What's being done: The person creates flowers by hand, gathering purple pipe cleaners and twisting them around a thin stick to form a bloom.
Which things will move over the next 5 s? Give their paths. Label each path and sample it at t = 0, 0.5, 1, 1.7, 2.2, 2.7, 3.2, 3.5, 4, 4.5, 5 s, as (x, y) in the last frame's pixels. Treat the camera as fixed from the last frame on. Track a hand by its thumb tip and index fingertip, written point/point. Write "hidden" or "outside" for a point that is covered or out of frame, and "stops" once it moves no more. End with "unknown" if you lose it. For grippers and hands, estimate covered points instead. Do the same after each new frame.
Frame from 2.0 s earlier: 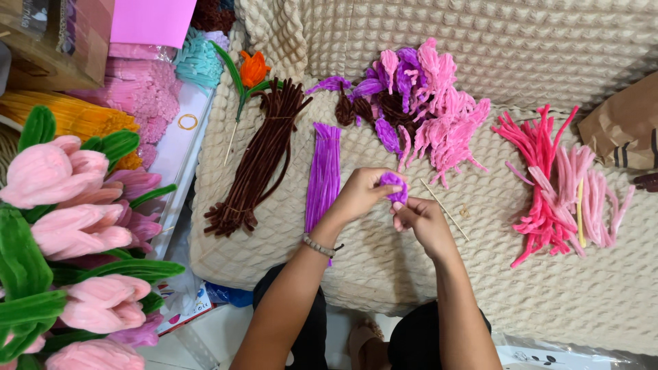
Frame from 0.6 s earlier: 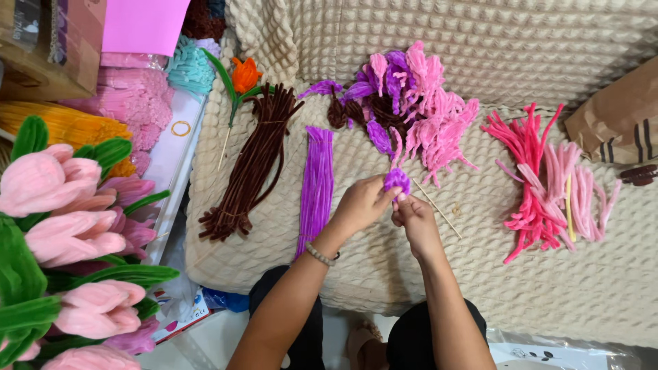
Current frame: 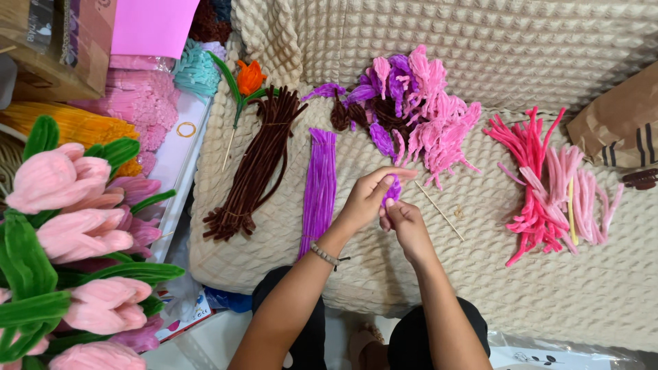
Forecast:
purple pipe-cleaner petal: (392, 190) (392, 197) (383, 182) (396, 187) (405, 181) (400, 179) (397, 176) (385, 187) (379, 188) (382, 191) (377, 193)
left hand: (392, 177)/(413, 171) (396, 182)/(414, 186) (383, 167)/(399, 168) (406, 191)/(408, 199) (428, 191)/(422, 197) (409, 187)/(412, 193) (394, 183)/(395, 186) (403, 200)/(410, 188) (399, 177)/(403, 186) (398, 190)/(406, 183) (390, 192)/(404, 185)
right hand: (388, 197)/(379, 214) (384, 201)/(375, 210) (384, 207)/(380, 225) (396, 198)/(382, 206) (405, 195)/(395, 206) (396, 190)/(385, 204) (394, 192)/(385, 206) (385, 203)/(385, 221) stops

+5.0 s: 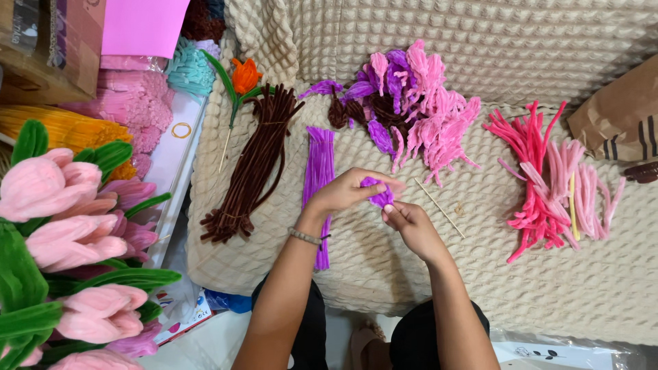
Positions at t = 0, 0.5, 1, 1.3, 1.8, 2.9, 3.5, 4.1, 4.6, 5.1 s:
purple pipe-cleaner petal: (377, 191) (406, 175) (390, 176) (367, 197) (364, 200) (394, 186) (414, 181) (412, 190) (408, 185) (403, 187)
left hand: (391, 190)/(405, 183) (338, 170)/(332, 160) (372, 155)/(383, 165) (354, 145)/(359, 175) (367, 152)/(377, 185) (389, 182)/(393, 174) (406, 197)/(402, 190) (400, 203)/(396, 198) (397, 197)/(392, 196) (394, 197)/(389, 199)
right hand: (385, 205)/(384, 224) (406, 190)/(398, 204) (392, 196)/(398, 193) (372, 209)/(378, 210) (372, 214)/(368, 219) (391, 194)/(392, 192) (407, 180)/(415, 178) (393, 191)/(400, 188) (394, 182)/(397, 181) (415, 176)/(409, 188)

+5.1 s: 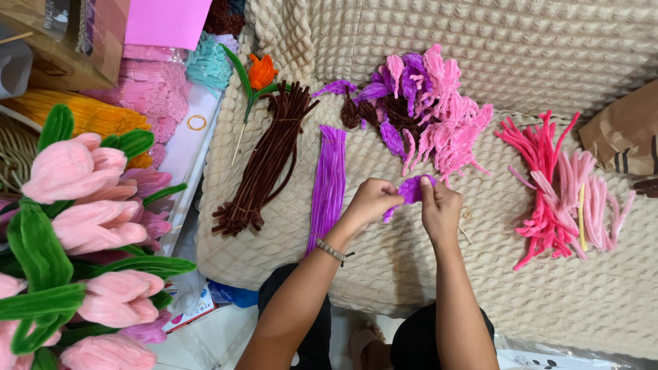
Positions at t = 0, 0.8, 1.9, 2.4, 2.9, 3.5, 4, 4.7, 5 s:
purple pipe-cleaner petal: (413, 189) (402, 177) (379, 161) (378, 164) (384, 162) (388, 171) (395, 171) (402, 161) (385, 162)
left hand: (404, 199)/(399, 201) (404, 186)/(400, 175) (389, 172)/(380, 167) (391, 172)/(384, 164) (401, 174)/(391, 166) (408, 185)/(404, 178) (399, 185)/(393, 176) (415, 183)/(411, 182) (406, 180)/(400, 180)
right hand: (426, 179)/(419, 191) (395, 194)/(394, 193) (391, 196)/(398, 187) (400, 188)/(395, 191) (402, 192)/(398, 195) (403, 202)/(392, 201) (395, 197)/(389, 196) (403, 199)/(389, 204) (399, 194)/(399, 201)

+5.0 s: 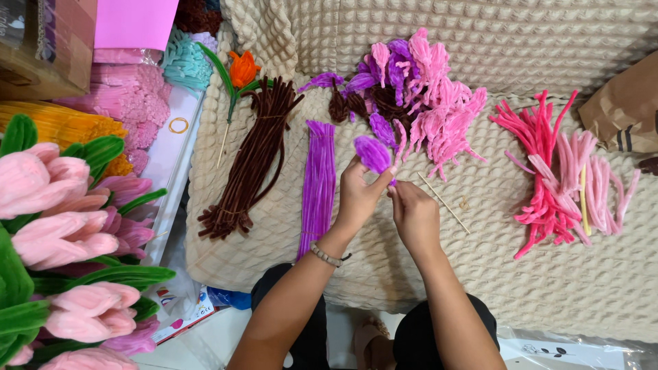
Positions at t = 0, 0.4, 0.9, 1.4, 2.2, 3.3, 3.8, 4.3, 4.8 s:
purple pipe-cleaner petal: (373, 154) (375, 163) (372, 152) (366, 147) (384, 160) (377, 165) (381, 169) (378, 159) (375, 158)
left hand: (395, 171)/(389, 173) (397, 183)/(414, 174) (390, 151)/(397, 168) (384, 156)/(388, 168) (388, 169)/(390, 159) (386, 168)/(382, 164) (393, 178)/(389, 171) (385, 167)/(383, 160) (382, 168)/(377, 159)
right hand: (390, 186)/(390, 194) (389, 197)/(384, 217) (378, 184)/(382, 194) (375, 186)/(373, 195) (394, 172)/(403, 166) (386, 178)/(388, 182) (383, 182)/(377, 185) (383, 178)/(373, 182) (378, 182)/(375, 187)

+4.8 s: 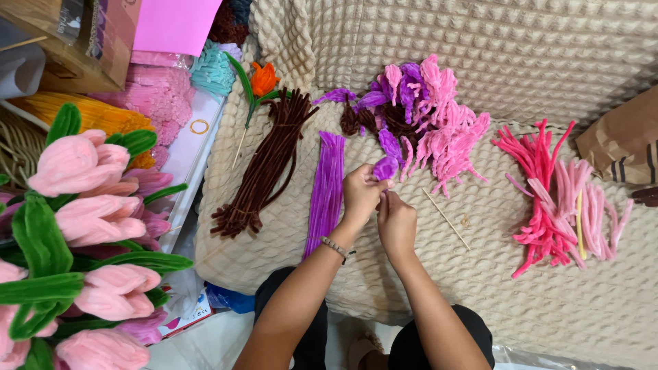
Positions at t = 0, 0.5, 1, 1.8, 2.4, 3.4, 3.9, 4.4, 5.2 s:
purple pipe-cleaner petal: (386, 169) (375, 165) (381, 164) (457, 142) stops
purple pipe-cleaner petal: (390, 144) (390, 144) (390, 144) (390, 144) (390, 144) (386, 159) (400, 164) (393, 163) (395, 166)
left hand: (389, 181)/(384, 172) (386, 177)/(376, 167) (383, 168)/(375, 155) (375, 164)/(377, 157) (377, 160)/(378, 154) (394, 168)/(390, 163) (399, 181)/(394, 166) (394, 176)/(389, 167) (395, 174)/(391, 160)
right hand: (384, 194)/(381, 199) (384, 199)/(383, 201) (393, 196)/(386, 201) (450, 162)/(452, 167) (399, 153)/(413, 147) (395, 179)/(401, 175) (405, 176)/(406, 173) (402, 172)/(405, 170) (400, 174)/(400, 174)

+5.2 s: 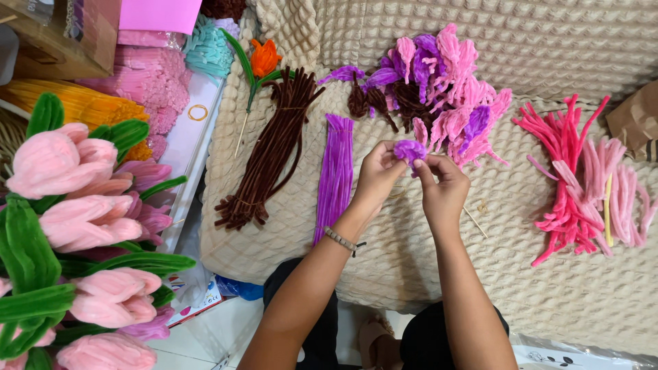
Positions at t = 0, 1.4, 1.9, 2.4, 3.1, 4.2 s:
purple pipe-cleaner petal: (410, 151) (419, 145) (426, 156) (417, 147) (414, 150) (409, 140)
left hand: (410, 160)/(405, 145) (412, 162)/(408, 143) (415, 164)/(415, 153) (412, 157)/(412, 149) (421, 163)/(424, 155) (422, 176)/(422, 160)
right hand: (415, 160)/(416, 160) (414, 164)/(416, 160) (406, 170)/(406, 168) (415, 170)/(417, 169) stops

